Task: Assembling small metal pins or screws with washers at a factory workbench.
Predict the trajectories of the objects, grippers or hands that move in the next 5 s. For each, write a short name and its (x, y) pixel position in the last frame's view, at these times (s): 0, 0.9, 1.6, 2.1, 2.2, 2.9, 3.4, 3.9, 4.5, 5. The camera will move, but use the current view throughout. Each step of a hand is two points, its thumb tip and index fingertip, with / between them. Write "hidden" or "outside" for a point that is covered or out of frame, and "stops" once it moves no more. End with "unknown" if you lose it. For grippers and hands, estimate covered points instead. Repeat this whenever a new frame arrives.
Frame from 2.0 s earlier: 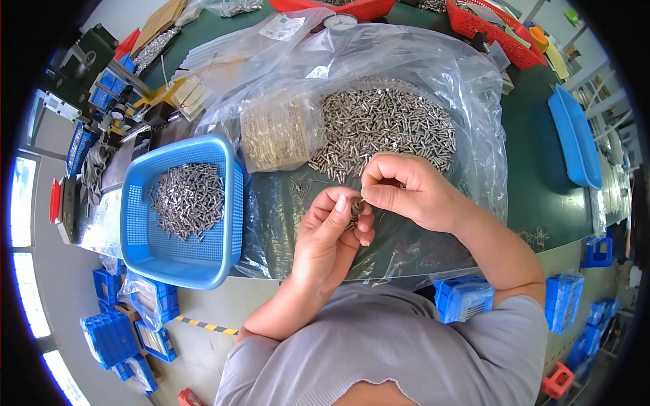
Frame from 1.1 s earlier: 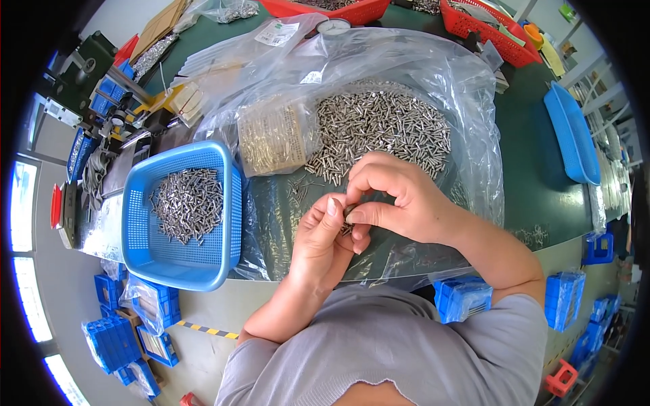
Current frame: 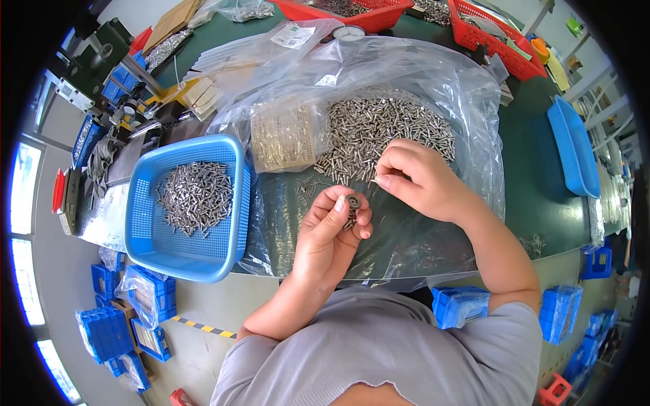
small metal pin: (374, 182) hidden hidden (371, 191) (366, 199) hidden hidden hidden hidden hidden
right hand: (385, 178)/(394, 174) (362, 212)/(365, 197) (399, 170)/(400, 161) (379, 190)/(383, 187) (375, 196)/(379, 195) (365, 212)/(365, 199) (386, 174)/(385, 168) (378, 189)/(381, 182) (368, 198)/(367, 201) (371, 199)/(372, 190)

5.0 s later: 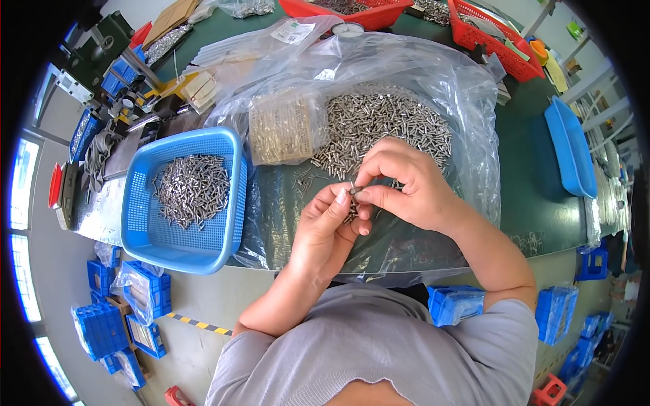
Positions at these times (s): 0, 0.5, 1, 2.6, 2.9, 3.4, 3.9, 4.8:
small round metal ring: (355, 193) (347, 189) (346, 190) (344, 207) (334, 198) (326, 189) (317, 197) (348, 193)
handful of metal pins: (350, 212) (344, 209) (343, 209) (342, 221) (336, 213) (326, 205) (315, 211) (346, 211)
left hand: (338, 192)/(355, 189) (332, 192)/(345, 181) (333, 192)/(345, 181) (333, 198)/(345, 196) (320, 193)/(335, 184) (310, 186)/(328, 180) (305, 194)/(320, 182) (334, 192)/(350, 183)
right hand: (367, 192)/(369, 183) (379, 176)/(377, 165) (380, 182)/(381, 176) (353, 213)/(348, 197) (355, 198)/(355, 187) (347, 185)/(352, 179) (331, 192)/(332, 187) (363, 185)/(362, 186)

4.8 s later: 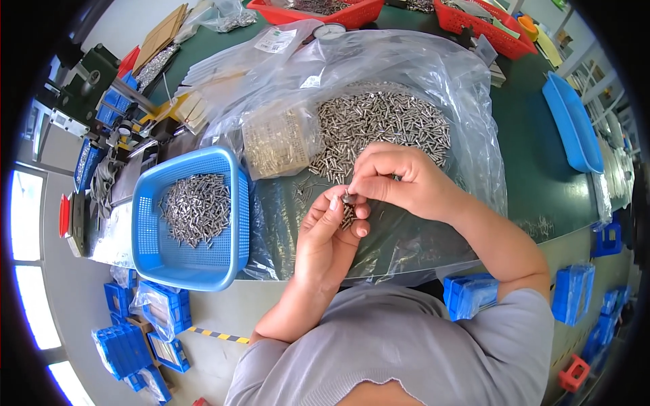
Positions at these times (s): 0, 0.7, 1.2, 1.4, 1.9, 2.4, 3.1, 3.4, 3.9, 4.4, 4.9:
right hand: (362, 188)/(361, 189) (369, 188)/(369, 179) (365, 190)/(370, 188) (365, 194)/(372, 189) (360, 205)/(364, 193) (371, 172)/(370, 164) (360, 184)/(358, 183) (357, 192)/(356, 192) (360, 201)/(359, 190) (378, 173)/(378, 166) (381, 182)/(378, 176)

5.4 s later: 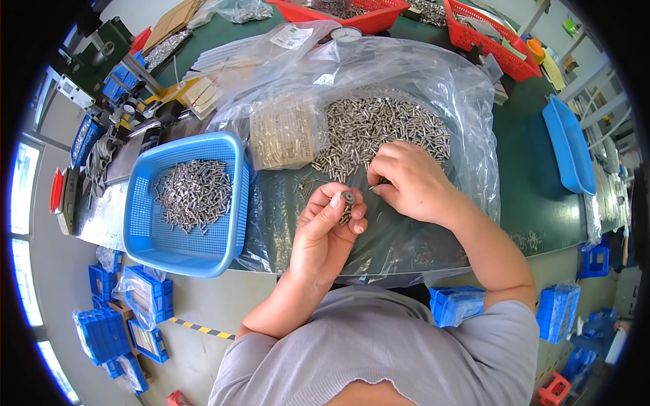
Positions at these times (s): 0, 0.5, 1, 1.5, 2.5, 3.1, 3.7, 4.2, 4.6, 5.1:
small round metal ring: (348, 197) (354, 199) (353, 201) (355, 202) (352, 199) hidden hidden (315, 187) (315, 179) (314, 175)
handful of metal pins: (345, 214) (349, 217) (349, 218) (350, 218) (348, 217) hidden hidden (313, 204) (311, 197) (310, 195)
small metal pin: (371, 188) (358, 196) (355, 199) hidden hidden hidden hidden hidden hidden hidden
left hand: (335, 198)/(344, 189) (339, 196)/(348, 193) (340, 197)/(349, 195) (336, 194)/(351, 188) (339, 197)/(348, 192) (320, 201)/(335, 183) (301, 181)/(323, 171) (300, 182)/(320, 175) (297, 175)/(317, 169) (298, 171)/(319, 166)
right hand: (383, 187)/(383, 180) (365, 192)/(369, 189) (362, 202)/(365, 195) (364, 206)/(366, 193) (371, 185)/(370, 184) (343, 206)/(342, 196) (336, 194)/(341, 186) (344, 170)/(351, 166) (338, 164)/(343, 162) (329, 172)/(329, 167)

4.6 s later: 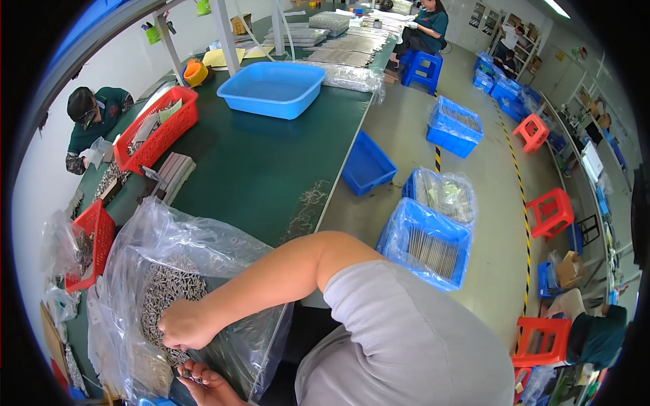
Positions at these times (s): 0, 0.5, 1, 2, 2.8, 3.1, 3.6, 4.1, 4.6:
small round metal ring: (186, 373) (185, 370) (189, 370) (198, 370) (198, 375) (202, 379) (201, 377) hidden hidden
handful of metal pins: (197, 381) (198, 379) (201, 379) (208, 379) (207, 383) (212, 387) (211, 384) hidden hidden
small metal pin: hidden hidden hidden hidden (176, 347) (183, 366) (196, 376) hidden hidden
left hand: (179, 381)/(179, 368) (179, 378)/(179, 363) (180, 380)/(179, 364) (191, 376)/(189, 361) (192, 384)/(191, 372) (195, 386)/(196, 375) (194, 383)/(196, 371) (191, 378)/(194, 364) (185, 384)/(186, 366)
right hand: (183, 350)/(183, 344) (181, 365)/(178, 362) (184, 372)/(181, 367) (193, 368)/(194, 364) (176, 345)/(175, 344) (180, 361)/(180, 361) (195, 372)/(195, 369) (198, 373)/(190, 371) (199, 382)/(194, 374)

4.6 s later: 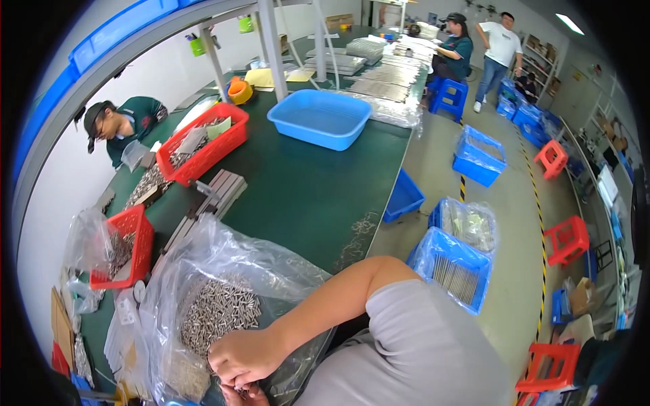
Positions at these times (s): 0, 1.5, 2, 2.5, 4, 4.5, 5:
left hand: (224, 387)/(227, 371) outside outside outside (232, 378)/(236, 370) (234, 378)/(242, 372) (232, 378)/(238, 369)
right hand: (241, 386)/(237, 378) (231, 382)/(228, 378) (234, 379)/(233, 377) (237, 370)/(234, 363) (240, 365)/(241, 360) (245, 374)/(241, 366) (244, 373)/(237, 367)

